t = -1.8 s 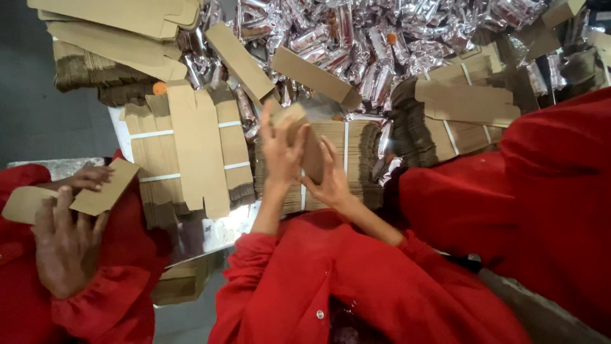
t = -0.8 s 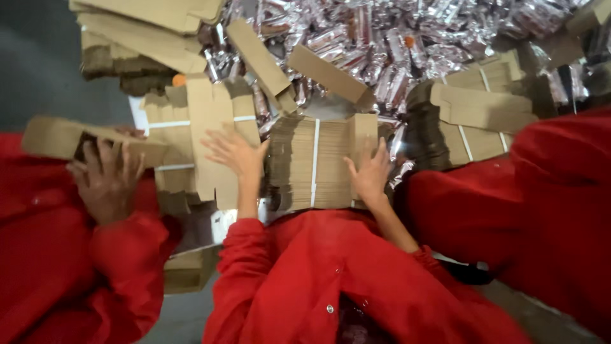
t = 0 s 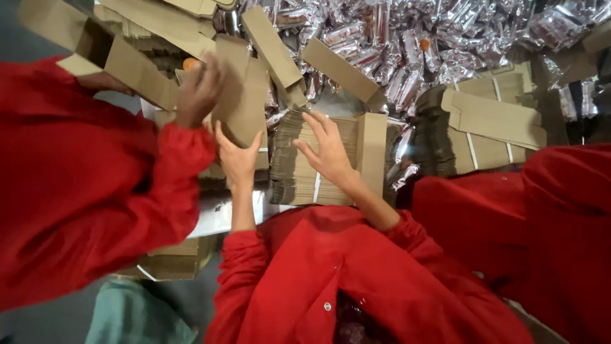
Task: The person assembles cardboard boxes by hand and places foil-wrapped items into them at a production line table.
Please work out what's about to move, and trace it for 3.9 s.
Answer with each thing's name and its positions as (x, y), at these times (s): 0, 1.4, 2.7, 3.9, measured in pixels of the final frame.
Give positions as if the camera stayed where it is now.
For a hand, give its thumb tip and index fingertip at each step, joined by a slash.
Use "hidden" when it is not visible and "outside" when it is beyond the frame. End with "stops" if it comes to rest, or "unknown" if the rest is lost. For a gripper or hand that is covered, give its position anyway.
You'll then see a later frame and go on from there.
brown cardboard box: (241, 103) (320, 162) (306, 103) (342, 149)
left hand: (258, 138)/(218, 127) (314, 198)/(327, 144) (341, 126)/(263, 80) (358, 171)/(309, 107)
right hand: (298, 146)/(307, 118) (322, 169)/(342, 140) (307, 151)/(332, 113) (343, 122)/(341, 109)

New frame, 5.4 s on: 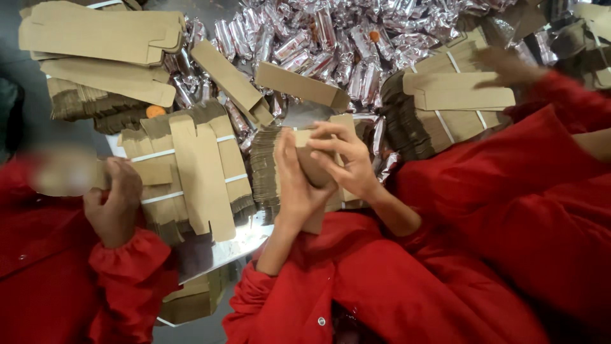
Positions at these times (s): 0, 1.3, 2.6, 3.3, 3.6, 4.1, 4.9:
brown cardboard box: (313, 172) (312, 164) (374, 74) stops
brown cardboard box: (202, 174) (202, 174) (198, 180) (263, 192) (281, 204) (272, 236) (255, 206)
left hand: (335, 175)/(287, 134) (309, 135)/(263, 114) (226, 198)/(181, 195) (257, 214)/(263, 192) (281, 231)/(274, 190) (283, 258)/(280, 205) (280, 170)/(217, 135)
right hand: (316, 156)/(312, 145) (352, 147)/(347, 141) (311, 160)/(316, 142) (273, 186)/(291, 149) (287, 200)/(287, 183) (322, 259)/(298, 233) (274, 215)/(278, 159)

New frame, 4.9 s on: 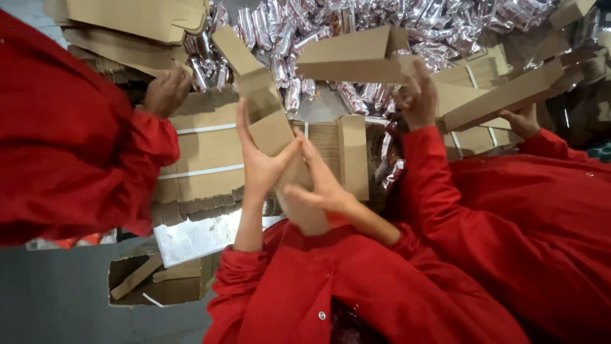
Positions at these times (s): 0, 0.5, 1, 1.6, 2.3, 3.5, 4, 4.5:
brown cardboard box: (284, 158) (294, 177) (299, 179) (295, 183) (313, 137) (306, 200) (295, 172) (306, 76)
bunch of foil-wrapped packets: hidden hidden hidden hidden hidden hidden (327, 63) (388, 123)
left hand: (300, 143)/(243, 100) (313, 171)/(283, 135) (318, 170)/(281, 128) (315, 174)/(285, 119) (284, 153)/(292, 162) (299, 177)/(287, 163) (296, 175)/(285, 162) (315, 117)/(280, 60)
right hand: (287, 189)/(300, 134) (324, 125)/(317, 92) (309, 130)/(301, 122) (300, 157)/(291, 144) (297, 157)/(316, 127) (303, 104)/(299, 97) (324, 79)/(331, 67) (424, 147)/(389, 127)

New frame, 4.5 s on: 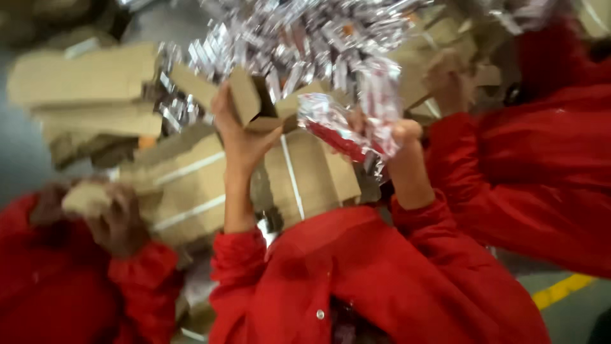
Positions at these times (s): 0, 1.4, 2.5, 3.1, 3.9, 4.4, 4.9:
brown cardboard box: (248, 107) (264, 152) (255, 161) (255, 166) (246, 170) (252, 171) (270, 166)
bunch of foil-wrapped packets: (351, 119) (319, 124) (277, 151) hidden hidden hidden hidden
left hand: (281, 132)/(225, 92) (293, 164)/(276, 131) (288, 184)/(270, 132) (269, 161)/(261, 135) (270, 162)/(262, 145) (273, 173)/(262, 167) (288, 168)/(279, 164)
right hand: (394, 133)/(355, 123) (333, 160)/(324, 119) (286, 177)/(278, 156) (282, 172)/(279, 166) (284, 163)/(276, 155) (287, 171)/(279, 160) (291, 164)/(288, 163)

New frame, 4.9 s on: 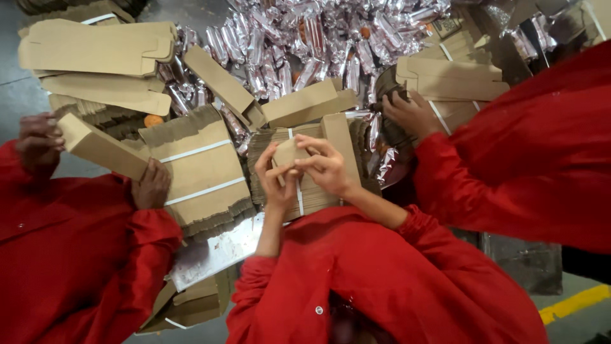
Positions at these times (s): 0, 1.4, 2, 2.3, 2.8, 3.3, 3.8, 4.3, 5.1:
brown cardboard box: (291, 158) (261, 172) stops
brown cardboard box: (221, 81) (221, 81) (191, 74) (192, 41) (144, 109) (184, 144) (133, 194) outside (88, 173)
bunch of foil-wrapped packets: hidden hidden hidden hidden hidden hidden hidden (234, 98) (216, 148)
left hand: (296, 168)/(288, 164) (269, 165)/(262, 154) (232, 222)/(210, 218) (223, 229)/(209, 221) (275, 156)/(239, 128) (254, 169)/(221, 169) (186, 195)/(183, 190) (134, 257)/(91, 284) (238, 169)/(196, 166)
right hand: (299, 166)/(296, 164) (338, 186)/(351, 163) (218, 111)/(224, 80) (228, 77)/(235, 51) (271, 132)/(245, 99) (260, 78)/(250, 65) (255, 116)/(239, 114) (250, 113)/(242, 106) (216, 163)/(226, 132)

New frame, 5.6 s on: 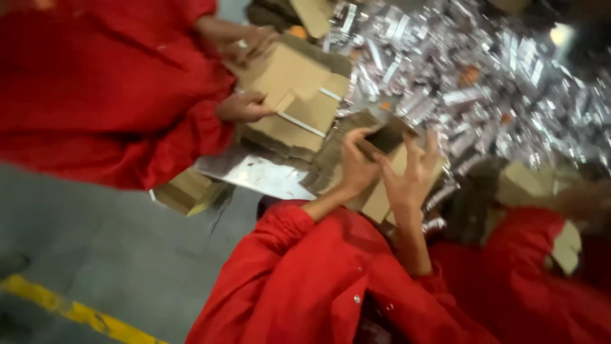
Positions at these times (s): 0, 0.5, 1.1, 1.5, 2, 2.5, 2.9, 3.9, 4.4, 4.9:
brown cardboard box: (384, 141) (368, 140) (379, 136) (367, 127) (371, 141) (377, 141) (376, 141) (390, 128) (387, 120) (393, 113)
bunch of foil-wrapped packets: hidden hidden hidden hidden hidden (404, 67) (399, 92) (399, 120) (407, 121) (398, 118)
left hand: (385, 152)/(363, 130) (385, 162)/(367, 124) (383, 153)/(365, 118) (373, 148)/(341, 105) (371, 161)/(354, 117) (375, 158)/(358, 114) (379, 153)/(362, 114) (391, 146)/(368, 112) (381, 133)/(383, 110) (389, 130)/(385, 99)
right hand: (379, 154)/(404, 136) (341, 153)/(347, 138) (293, 218)/(272, 200) (445, 48)/(459, 34) (374, 94)/(381, 67) (396, 111)/(395, 62) (400, 98)/(405, 74) (385, 132)/(400, 125) (388, 141)/(397, 135) (383, 143)/(392, 129)

